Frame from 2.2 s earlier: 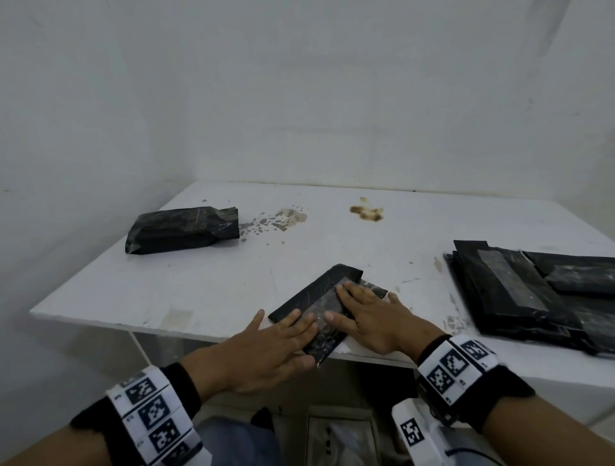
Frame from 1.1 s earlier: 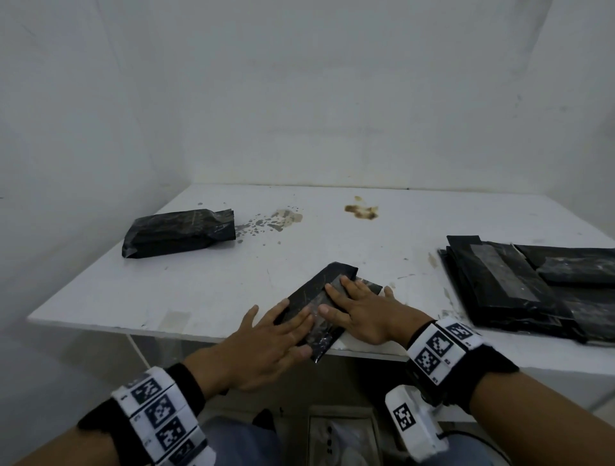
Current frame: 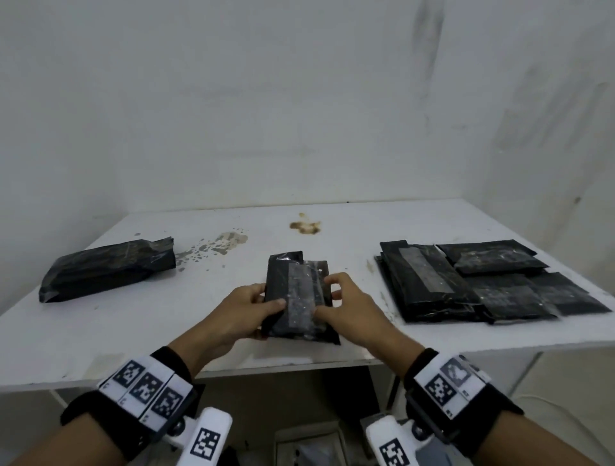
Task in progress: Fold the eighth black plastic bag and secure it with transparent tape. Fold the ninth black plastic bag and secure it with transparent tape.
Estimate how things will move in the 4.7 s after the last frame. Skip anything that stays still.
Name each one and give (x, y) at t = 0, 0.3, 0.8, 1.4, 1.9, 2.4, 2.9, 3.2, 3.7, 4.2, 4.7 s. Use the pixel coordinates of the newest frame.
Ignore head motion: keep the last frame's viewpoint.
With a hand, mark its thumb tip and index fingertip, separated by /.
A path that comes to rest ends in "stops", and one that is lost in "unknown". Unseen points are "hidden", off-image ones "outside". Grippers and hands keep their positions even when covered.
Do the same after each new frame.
flat folded black plastic bag with tape: (298, 298) (367, 257) (417, 265) (415, 271) (424, 261) stops
bulky black plastic bag: (110, 268) (110, 268) (110, 268) (110, 268) (110, 268) (128, 269) (147, 270) (204, 256) (264, 256) (291, 271) (288, 272)
left hand: (283, 299)/(286, 291) (356, 252)/(357, 249) (413, 268)/(406, 263) (417, 270)/(397, 252) (312, 271)/(300, 255) (132, 277)/(125, 258) (123, 272)/(123, 250) (183, 249)/(177, 236) (231, 233)/(224, 230) (252, 233)/(250, 228) (235, 219)/(235, 228)
right hand: (313, 307)/(321, 282) (395, 263)/(395, 246) (453, 272)/(445, 268) (437, 271)/(431, 262) (345, 268)/(338, 264) (224, 286)/(223, 285) (193, 284)/(190, 286) (188, 242)/(210, 248) (261, 230)/(264, 221) (302, 249)/(294, 232) (313, 218)/(311, 219)

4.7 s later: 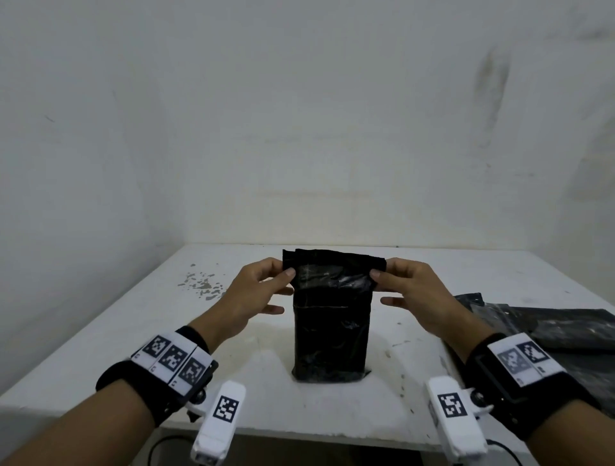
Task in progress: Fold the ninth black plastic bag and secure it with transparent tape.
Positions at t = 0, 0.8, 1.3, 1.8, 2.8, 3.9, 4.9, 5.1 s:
bulky black plastic bag: (332, 317) (331, 322) (332, 319) (333, 320) (333, 335) (331, 339) (298, 342) (280, 344)
left hand: (293, 269)/(293, 277) (296, 278)/(293, 271) (290, 266)/(293, 267) (294, 255)/(296, 267) (294, 300)/(296, 272) (312, 283)/(311, 269) (280, 321)/(294, 302) (252, 335)/(262, 315)
right hand: (372, 273)/(371, 273) (368, 278)/(367, 274) (381, 266)/(374, 266) (377, 260)/(372, 265) (378, 306)/(375, 284) (330, 295)/(326, 285) (291, 311)/(295, 267) (261, 321)/(260, 271)

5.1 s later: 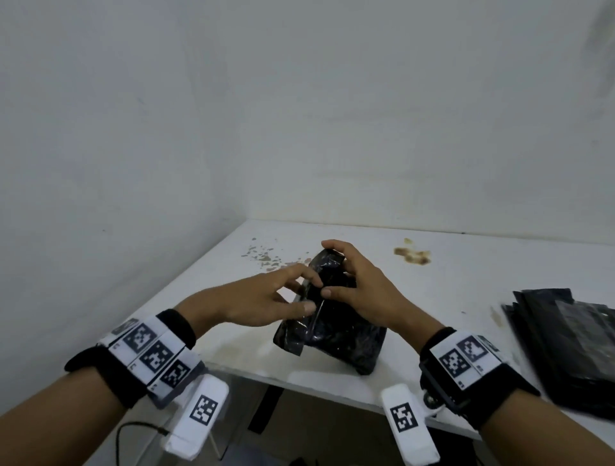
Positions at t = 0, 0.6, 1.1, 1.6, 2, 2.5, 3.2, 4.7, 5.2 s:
bulky black plastic bag: (334, 319) (203, 290) (124, 373) (103, 349) (177, 322) (270, 293) (308, 289) (331, 319) (339, 341)
strip of transparent tape: hidden hidden hidden (189, 351) (223, 298) (244, 296) (283, 289) (308, 318) (307, 335)
left hand: (316, 303)/(326, 285) (162, 304)/(159, 271) (76, 394)/(67, 355) (51, 372)/(40, 334) (135, 342)/(130, 301) (232, 311)/(226, 269) (272, 303)/(268, 262) (303, 340)/(300, 290) (296, 358)/(303, 304)
right hand: (323, 292)/(323, 245) (250, 329)/(248, 321) (218, 391)/(217, 381) (195, 361)/(206, 343) (229, 315)/(237, 263) (249, 316)/(251, 251) (283, 308)/(290, 244) (305, 270)/(319, 250) (302, 278)/(308, 286)

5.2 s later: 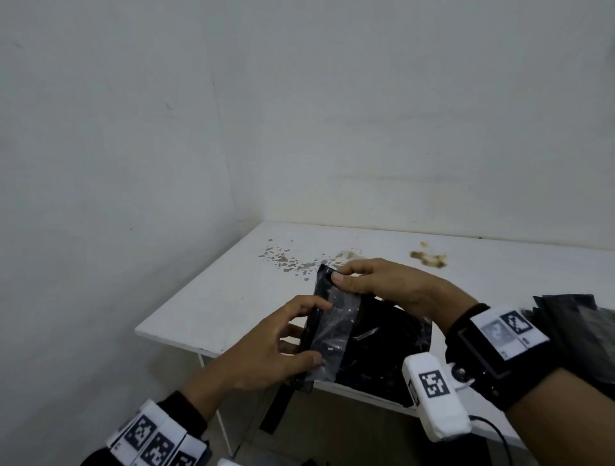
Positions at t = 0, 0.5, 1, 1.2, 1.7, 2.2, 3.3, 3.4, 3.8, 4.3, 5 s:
bulky black plastic bag: (365, 338) (342, 321) (354, 294) (358, 298) (355, 298) (364, 283) (399, 276) (401, 279) (428, 294) (494, 345) (494, 357)
strip of transparent tape: (333, 331) (325, 285) (352, 264) (359, 263) (360, 263) (367, 247) (400, 237) (401, 240) (428, 252) (492, 299) hidden
left hand: (324, 353)/(330, 302) (294, 285)/(282, 259) (322, 246)/(300, 230) (316, 240)/(305, 228) (323, 233)/(336, 242) (340, 215)/(357, 231) (388, 220)/(372, 189) (387, 223)/(376, 202) (415, 229)/(420, 239) (475, 285)/(449, 263) (483, 318)/(457, 300)
right hand: (329, 277)/(332, 284) (354, 250)/(339, 268) (391, 242)/(376, 245) (404, 244)/(382, 256) (436, 243)/(422, 227) (373, 231)/(387, 215) (418, 226)/(445, 191) (423, 226)/(441, 200) (442, 243)/(467, 218) (485, 292)/(506, 280) (481, 319)/(490, 306)

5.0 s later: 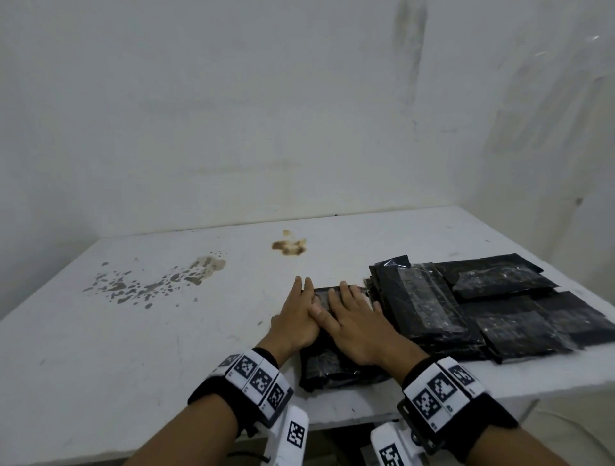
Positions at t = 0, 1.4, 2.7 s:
bulky black plastic bag: (338, 338) (334, 337) (349, 316)
strip of transparent tape: hidden (335, 299) (346, 283)
left hand: (326, 302)/(309, 287) (326, 318)/(320, 293) (339, 298)/(331, 277)
right hand: (315, 309)/(331, 288) (332, 333)/(336, 303) (345, 308)/(347, 284)

